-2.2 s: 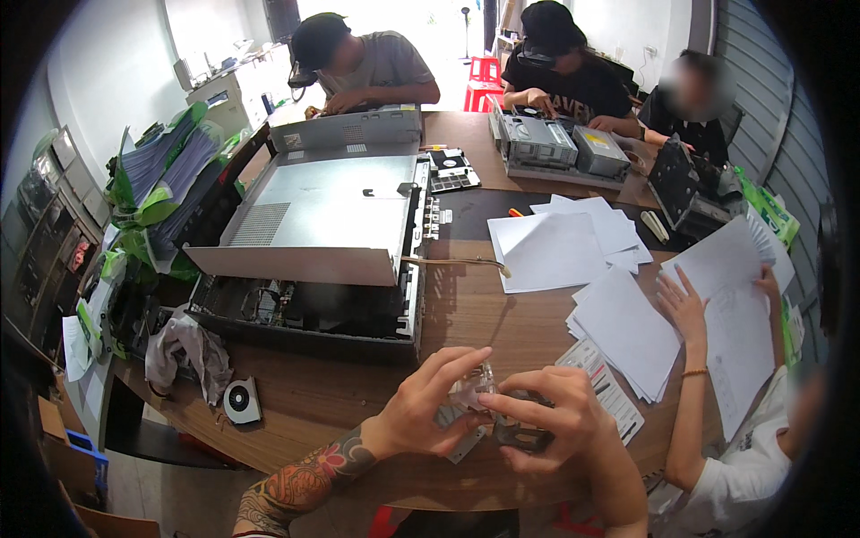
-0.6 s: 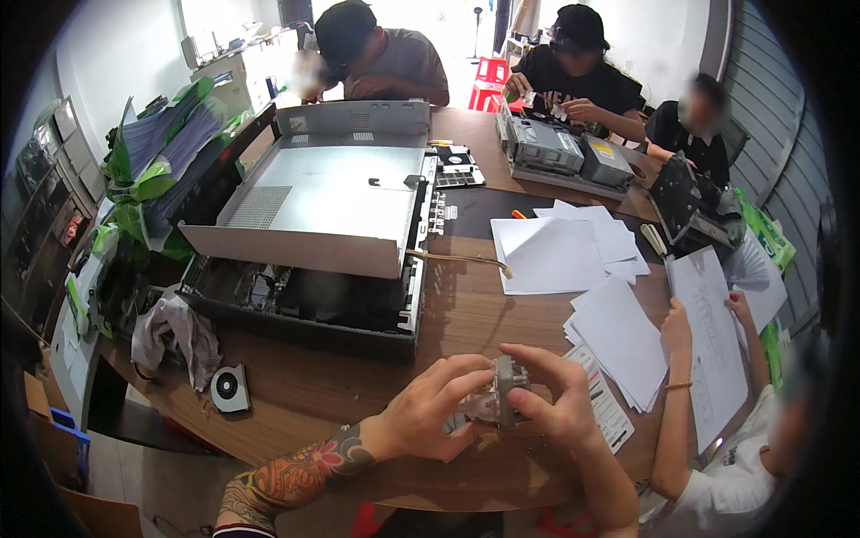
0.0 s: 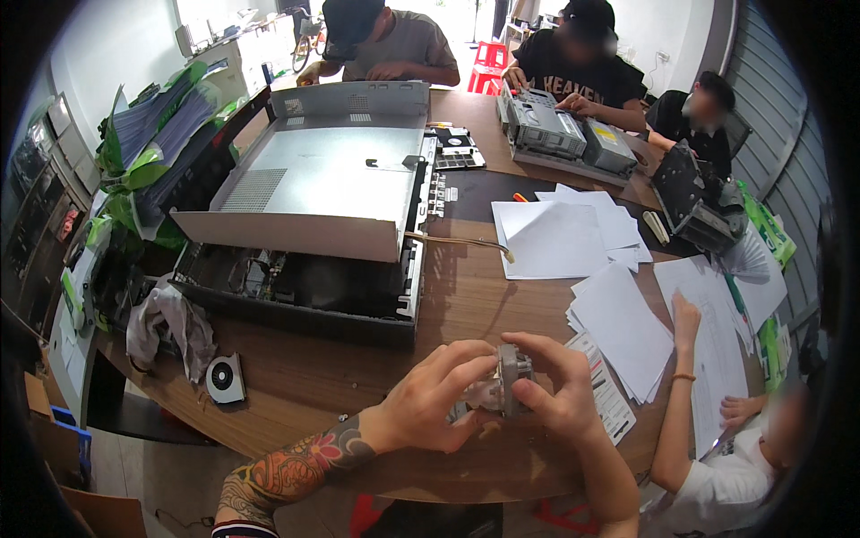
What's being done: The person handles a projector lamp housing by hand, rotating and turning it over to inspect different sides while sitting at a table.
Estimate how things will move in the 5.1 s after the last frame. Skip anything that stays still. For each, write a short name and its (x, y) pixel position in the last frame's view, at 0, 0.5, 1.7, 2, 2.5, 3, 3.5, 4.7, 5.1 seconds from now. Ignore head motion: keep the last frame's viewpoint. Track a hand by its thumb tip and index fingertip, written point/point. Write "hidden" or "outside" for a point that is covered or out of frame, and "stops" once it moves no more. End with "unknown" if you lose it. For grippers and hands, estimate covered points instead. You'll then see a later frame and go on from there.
left hand: (489, 412)/(498, 357) (491, 416)/(498, 357) (491, 417)/(498, 357) (494, 418)/(501, 360) (490, 416)/(498, 359) (492, 419)/(499, 360) (492, 422)/(502, 362) (479, 413)/(480, 358) unknown
right hand: (508, 389)/(511, 337) (508, 386)/(510, 335) (507, 390)/(513, 337) (510, 389)/(516, 336) (507, 393)/(513, 339) (507, 394)/(514, 337) (510, 390)/(517, 334) (490, 391)/(503, 333) (490, 392)/(498, 335)

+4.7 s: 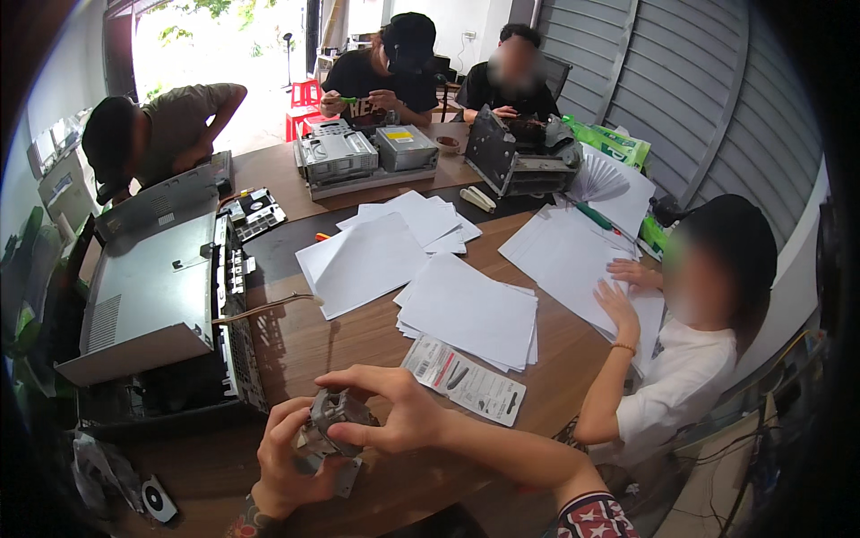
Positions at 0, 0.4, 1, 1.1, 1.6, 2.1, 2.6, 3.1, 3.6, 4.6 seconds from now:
gray square lamp housing frame: (341, 414) (339, 414) (337, 413) (332, 414) (350, 414) (354, 415) (352, 417) (351, 418) (349, 420) (360, 393)
right hand: (336, 433)/(323, 378) (336, 434)/(321, 381) (333, 429)/(318, 381) (335, 430)/(318, 380) (355, 427)/(334, 378) (356, 421)/(337, 374) (352, 430)/(332, 378) (349, 433)/(332, 381) (344, 436)/(332, 380) (377, 439)/(350, 336)

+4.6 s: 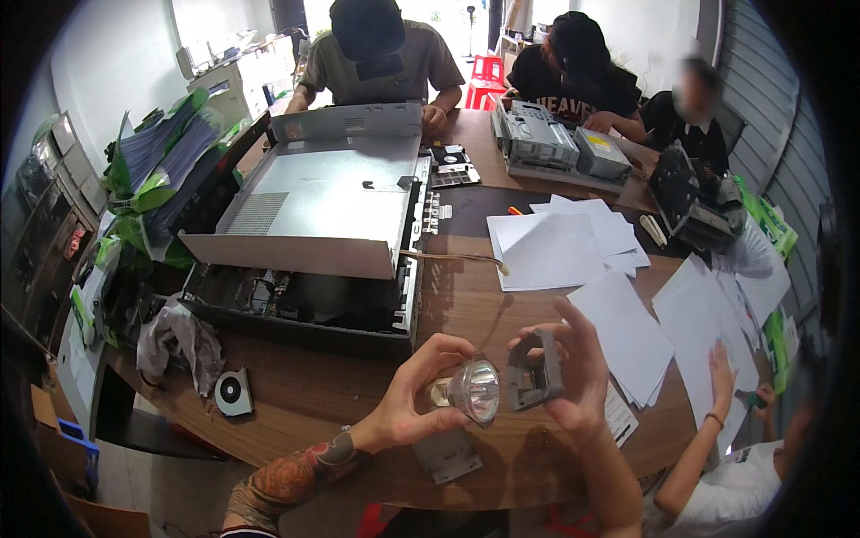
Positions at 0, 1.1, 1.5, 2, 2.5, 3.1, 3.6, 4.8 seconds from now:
gray square lamp housing frame: (533, 370) (532, 384) (528, 389) (524, 392) (525, 396) (504, 406) (502, 401) (494, 383)
left hand: (471, 426)/(471, 351) (458, 404)/(479, 368) (455, 398)/(477, 371) (464, 394)/(478, 374) (471, 396)/(482, 374) (480, 409)/(488, 379) (478, 403)/(487, 377) (477, 383)/(493, 361)
right hand: (530, 418)/(543, 315) (550, 424)/(528, 344) (538, 432)/(528, 350) (533, 432)/(524, 354) (529, 434)/(524, 358) (511, 439)/(509, 376) (506, 435)/(503, 367) (494, 416)/(501, 354)

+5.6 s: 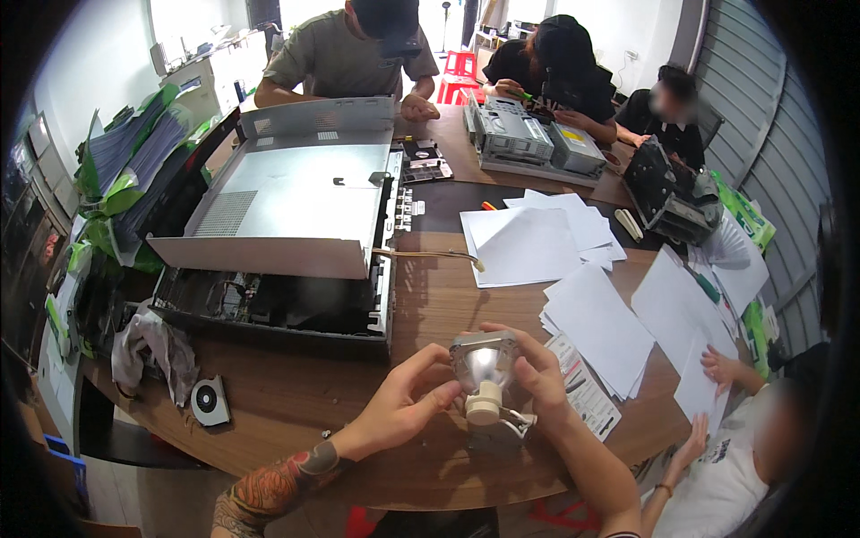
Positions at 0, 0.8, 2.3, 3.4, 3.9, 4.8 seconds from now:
projector lamp bulb with silver reflector: (485, 374) (477, 372) (409, 434) (414, 484) (416, 457) (449, 479)
gray square lamp housing frame: (484, 344) (469, 344) (426, 412) (423, 460) (433, 437) (460, 456)
left hand: (459, 385)/(461, 369) (446, 378)/(453, 370) (364, 425)/(378, 392) (380, 463)/(393, 443) (404, 455)/(409, 429) (445, 497)/(432, 453)
right hand: (516, 359)/(482, 326) (507, 349)/(473, 338) (479, 442)/(455, 408) (452, 485)/(447, 450) (454, 470)/(458, 429) (479, 476)/(473, 448)

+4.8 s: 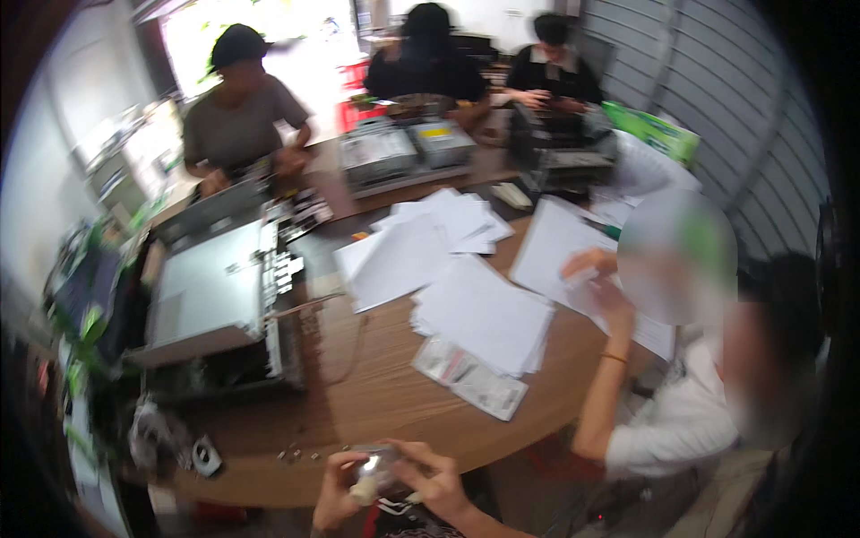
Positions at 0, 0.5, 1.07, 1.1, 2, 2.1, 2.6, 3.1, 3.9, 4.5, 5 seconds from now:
projector lamp bulb with silver reflector: (375, 473) (367, 488) (324, 478) (330, 478) (330, 474) (323, 477) (365, 472) (377, 463) (352, 455) (392, 458) (401, 463)
gray square lamp housing frame: (378, 453) (371, 468) (325, 458) (332, 457) (337, 457) (331, 459) (373, 451) (389, 445) (367, 438) (393, 435) (399, 440)
orange and yellow screwdriver: (360, 235) (360, 235) (360, 235) (360, 235) (506, 295) (551, 374) (534, 403) (515, 403) (499, 404) (531, 420) (520, 425)
left hand: (381, 488)/(357, 455) (383, 510)/(358, 468) (337, 482)/(311, 455) (334, 478)/(310, 450) (340, 487)/(320, 463) (342, 481)/(310, 456) (374, 474)/(349, 450) (386, 470)/(361, 439) (366, 466)/(343, 433) (409, 471)/(372, 436) (416, 475)/(382, 443)
right hand: (394, 467)/(387, 445) (388, 481)/(381, 457) (342, 330)/(344, 317) (344, 302)/(347, 291) (507, 305)/(519, 292) (562, 375)/(563, 363) (529, 399)/(524, 394) (511, 403)/(506, 396) (492, 407)/(488, 400) (527, 415)/(522, 414) (510, 422)/(509, 418)

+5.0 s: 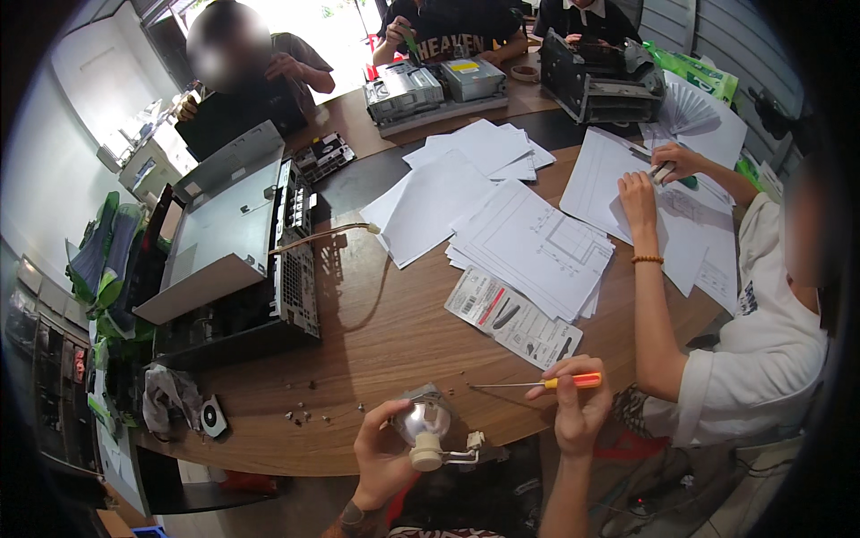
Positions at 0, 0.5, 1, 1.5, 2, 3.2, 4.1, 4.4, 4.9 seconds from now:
projector lamp bulb with silver reflector: (425, 426) (430, 425) (413, 423) (440, 422) (433, 420) (437, 419) stops
orange and yellow screwdriver: (574, 382) (573, 379) (572, 381) (605, 382) (583, 370) stops
left hand: (442, 443)/(402, 399) (445, 447)/(405, 400) (426, 441)/(396, 394) (456, 448)/(416, 395) (431, 437)/(411, 397) (441, 440)/(416, 397) stops
right hand: (563, 377)/(561, 372) (559, 378)/(561, 370) (549, 382)/(550, 372) (599, 377)/(593, 369) (588, 363)/(572, 362) (580, 360)/(561, 357) (585, 360)/(565, 361) stops

